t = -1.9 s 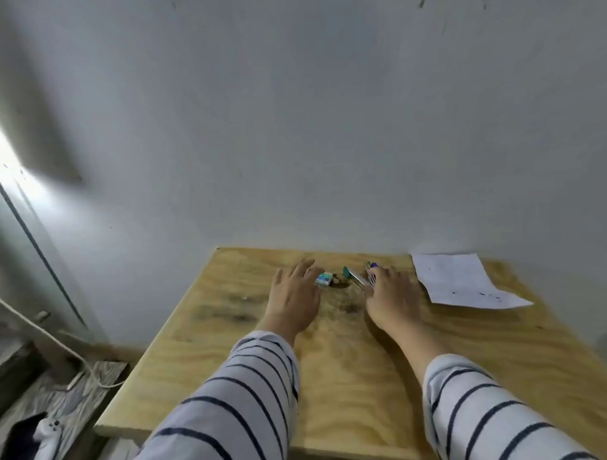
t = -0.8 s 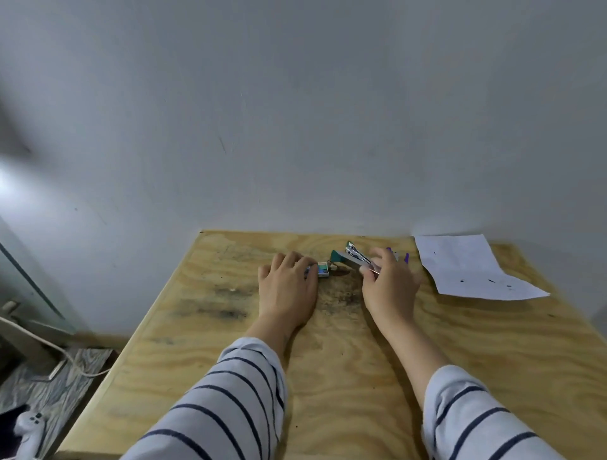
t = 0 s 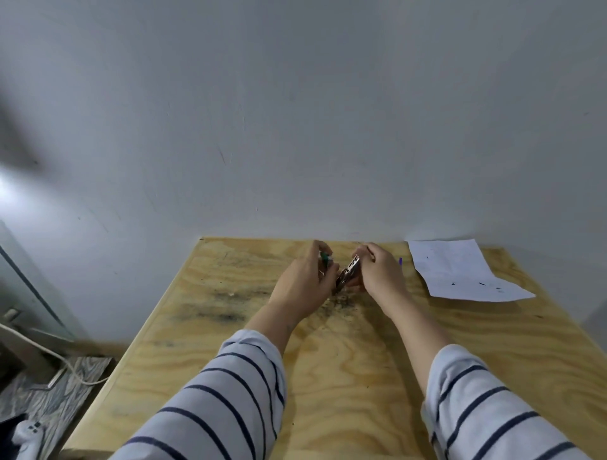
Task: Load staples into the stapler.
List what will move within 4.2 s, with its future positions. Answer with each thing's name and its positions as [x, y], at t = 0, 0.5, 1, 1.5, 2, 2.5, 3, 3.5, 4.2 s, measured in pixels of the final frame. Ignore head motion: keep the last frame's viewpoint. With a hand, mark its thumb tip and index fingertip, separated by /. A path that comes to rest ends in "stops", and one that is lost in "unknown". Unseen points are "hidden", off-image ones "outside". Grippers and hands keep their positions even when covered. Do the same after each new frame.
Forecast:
green and silver metal stapler: [343, 275] [327, 276] [329, 283] [335, 283] [333, 284] [328, 285] [325, 286] [323, 292] [319, 292]
left hand: [336, 263]/[331, 255] [297, 272]/[301, 281] [345, 271]/[320, 301] [339, 276]/[321, 298] [316, 276]/[323, 285] [322, 288]/[308, 286] [321, 289]/[311, 290] [320, 292]/[310, 285] [320, 291]/[308, 283]
right hand: [359, 242]/[348, 256] [364, 258]/[361, 262] [353, 269]/[352, 276] [353, 270]/[352, 277] [353, 269]/[352, 275] [353, 271]/[352, 275] [349, 277]/[347, 272] [351, 287]/[343, 280] [331, 281]/[338, 282]

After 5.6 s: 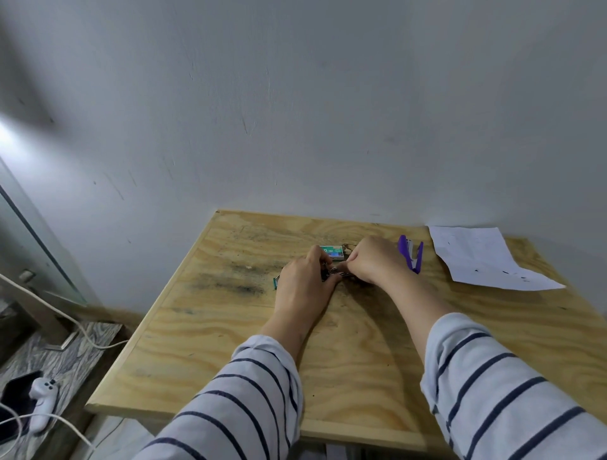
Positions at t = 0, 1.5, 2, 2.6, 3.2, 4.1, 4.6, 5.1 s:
left hand: [340, 269]/[327, 259] [334, 275]/[329, 270] [337, 272]/[329, 268] [337, 275]/[331, 269] [338, 274]/[330, 270] [332, 277]/[331, 274] [333, 276]/[330, 274] [336, 271]/[332, 252]
right hand: [345, 263]/[352, 266] [350, 265]/[360, 255] [341, 265]/[350, 276] [350, 266]/[350, 270] [374, 266]/[373, 274] [352, 264]/[360, 261] [359, 259]/[358, 256] [365, 260]/[358, 251]

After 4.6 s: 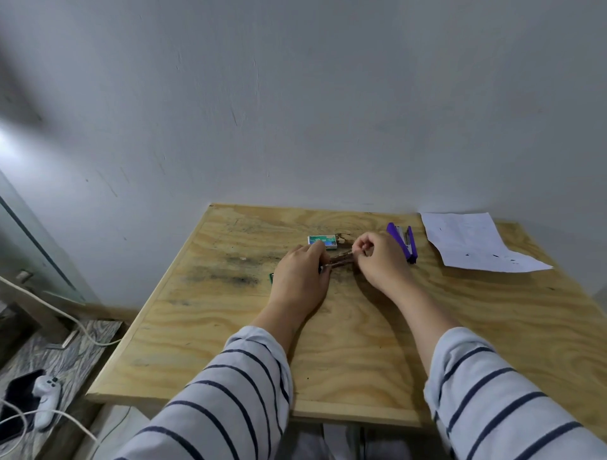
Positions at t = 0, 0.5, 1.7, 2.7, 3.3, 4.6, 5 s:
green and silver metal stapler: [335, 261] [333, 252] [336, 258] [337, 239] [335, 232] [335, 242] [343, 259]
left hand: [326, 264]/[323, 262] [329, 259]/[324, 241] [326, 250]/[318, 254] [329, 237]/[326, 227] [330, 233]/[324, 226] [316, 238]/[315, 240] [333, 257]/[332, 261]
right hand: [352, 247]/[350, 244] [357, 247]/[351, 239] [360, 243]/[352, 242] [360, 250]/[361, 233] [370, 250]/[360, 218] [358, 235]/[358, 225] [368, 236]/[367, 235]

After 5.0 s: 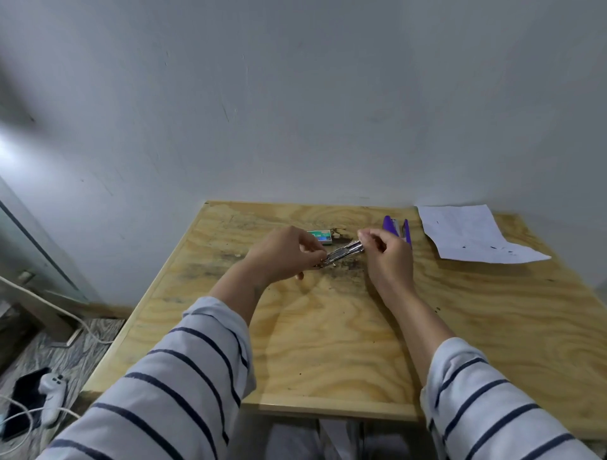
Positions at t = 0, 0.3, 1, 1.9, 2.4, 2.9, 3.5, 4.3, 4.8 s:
green and silver metal stapler: [337, 254] [334, 257] [333, 254] [328, 223] [334, 219] [335, 220] [324, 218] [332, 232] [330, 257]
left hand: [326, 252]/[326, 256] [321, 259]/[319, 256] [321, 257]/[322, 250] [312, 228]/[315, 202] [331, 218]/[328, 222] [327, 219]/[325, 219] [313, 220]/[312, 223] [326, 234]/[314, 228] [308, 257]/[318, 247]
right hand: [362, 230]/[362, 229] [361, 239]/[359, 239] [356, 239]/[357, 226] [345, 245]/[350, 231] [362, 250]/[353, 206] [348, 232]/[339, 211] [368, 228]/[340, 182] [344, 234]/[344, 224] [346, 243]/[341, 244]

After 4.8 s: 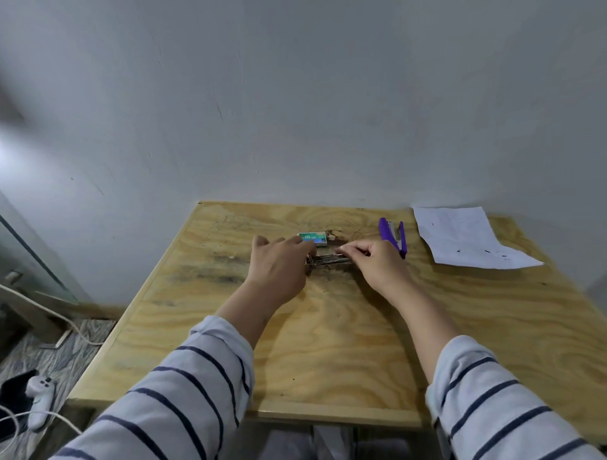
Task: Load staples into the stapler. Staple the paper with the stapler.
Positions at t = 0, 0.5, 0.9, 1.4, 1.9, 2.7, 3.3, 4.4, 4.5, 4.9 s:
green and silver metal stapler: [325, 259] [326, 262] [325, 261] [324, 260] [318, 263] [312, 263] [321, 253] [322, 247] [321, 245] [324, 219]
purple stapler: [393, 236] [383, 228] [374, 233] [352, 230] [353, 240] [330, 244] [368, 241] [369, 270] stops
left hand: [303, 259]/[313, 249] [317, 263]/[312, 259] [316, 261]/[311, 257] [316, 261]/[310, 255] [315, 263]/[310, 253] [313, 266]/[309, 259] [308, 258]/[303, 252] [307, 254]/[302, 245] [307, 253]/[300, 238] [295, 220]/[298, 213]
right hand: [342, 245]/[337, 246] [379, 229]/[388, 218] [370, 248]/[387, 215] [350, 239]/[356, 203] [361, 247]/[363, 211] [340, 254]/[343, 211] [371, 240]/[386, 208] [340, 236]/[334, 234] [341, 235]/[335, 231] [349, 239]/[347, 223]

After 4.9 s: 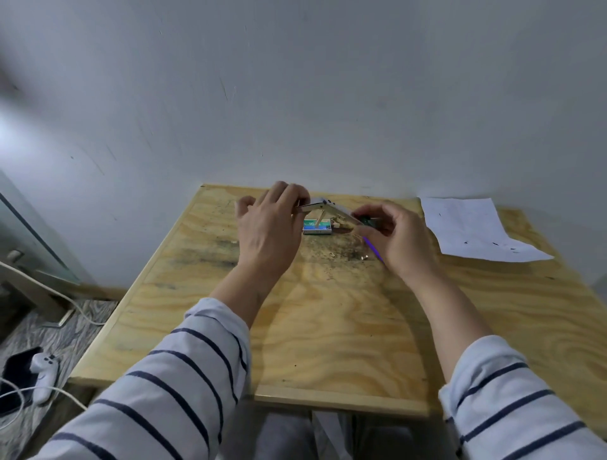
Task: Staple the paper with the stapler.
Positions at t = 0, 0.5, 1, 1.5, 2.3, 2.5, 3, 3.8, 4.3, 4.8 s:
green and silver metal stapler: [330, 206] [330, 219] [313, 247] [315, 250] [315, 250] [315, 250] [315, 250] [322, 251] [313, 253] [305, 252]
strip of staples: hidden hidden hidden hidden hidden hidden [332, 222] [348, 250] [326, 252] [315, 252]
left hand: [300, 206]/[303, 199] [303, 212]/[311, 211] [285, 238]/[299, 243] [290, 216]/[292, 223] [304, 218]/[289, 235] [305, 218]/[290, 234] [304, 219]/[289, 235] [316, 247]/[314, 233] [314, 252]/[305, 245] [314, 250]/[304, 244]
right hand: [355, 227]/[354, 210] [361, 215]/[353, 208] [347, 230]/[336, 233] [333, 225]/[329, 214] [334, 224]/[325, 219] [331, 214]/[326, 219] [329, 212]/[329, 214] [347, 269]/[342, 264] [332, 248]/[332, 239] [318, 244]/[321, 240]

